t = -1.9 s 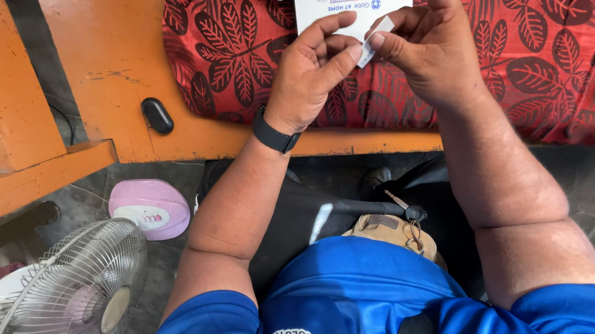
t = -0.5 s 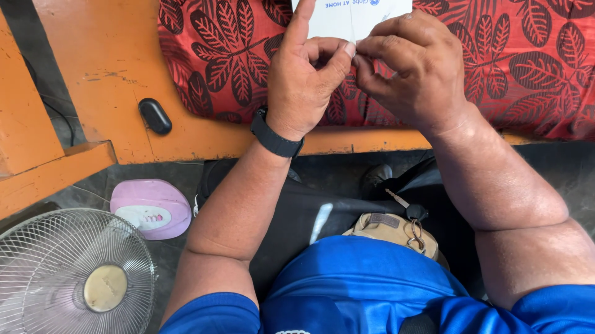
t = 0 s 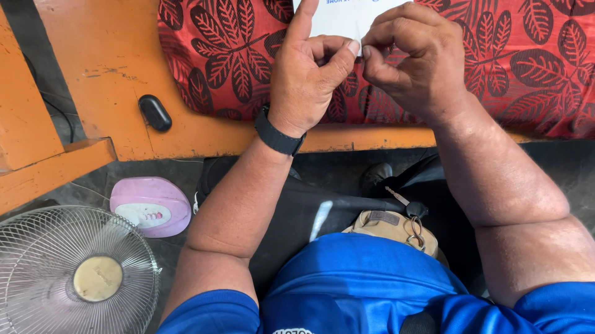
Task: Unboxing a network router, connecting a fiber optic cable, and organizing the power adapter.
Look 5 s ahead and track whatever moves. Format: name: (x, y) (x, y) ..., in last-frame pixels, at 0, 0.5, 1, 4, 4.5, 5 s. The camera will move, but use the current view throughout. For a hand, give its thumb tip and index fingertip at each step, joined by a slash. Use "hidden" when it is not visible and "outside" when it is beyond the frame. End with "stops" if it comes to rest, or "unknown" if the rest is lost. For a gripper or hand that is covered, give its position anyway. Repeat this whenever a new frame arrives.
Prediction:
white router with antennas: (351, 7) (351, 7) (351, 7) (351, 7) (351, 7) (365, 11)
small white sticker strip: (359, 35) (357, 24) (358, 24) hidden (390, 14) hidden
left hand: (356, 48)/outside (346, 41)/outside (354, 38)/outside (295, 8)/(290, 13) (337, 48)/(332, 37) (350, 19)/(302, 0)
right hand: (375, 48)/(371, 47) (373, 50)/(370, 44) (377, 45)/(373, 40) (334, 71)/(331, 35) (365, 48)/(370, 22) (424, 5)/outside

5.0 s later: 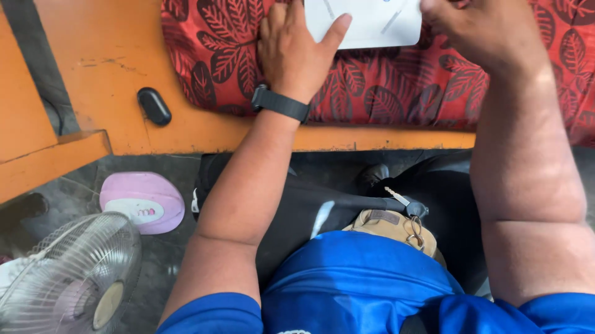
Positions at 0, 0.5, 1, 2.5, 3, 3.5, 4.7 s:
white router with antennas: (363, 11) (361, 11) (362, 15) outside outside (52, 94) (52, 94)
left hand: (347, 16)/outside (331, 11)/outside (324, 16)/outside outside (240, 15)/outside (317, 36)/(317, 21) unknown
right hand: (418, 3)/outside (394, 16)/outside (384, 37)/(380, 4) unknown

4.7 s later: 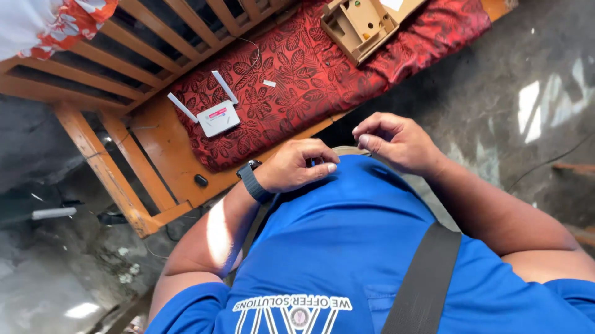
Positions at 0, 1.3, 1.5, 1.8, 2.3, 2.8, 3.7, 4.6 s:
left hand: (333, 168)/(336, 160) (289, 135)/(291, 126) (293, 139)/(296, 129) (314, 143)/(317, 135) (410, 123)/(413, 117) (462, 117)/(461, 102) (391, 136)/(390, 138) (338, 146)/(345, 156)
right hand: (364, 142)/(358, 136) (307, 138)/(302, 131) (308, 143)/(305, 136) (328, 147)/(325, 139) (416, 126)/(411, 118) (416, 168)/(411, 168) (350, 168)/(348, 174) (319, 194)/(318, 193)

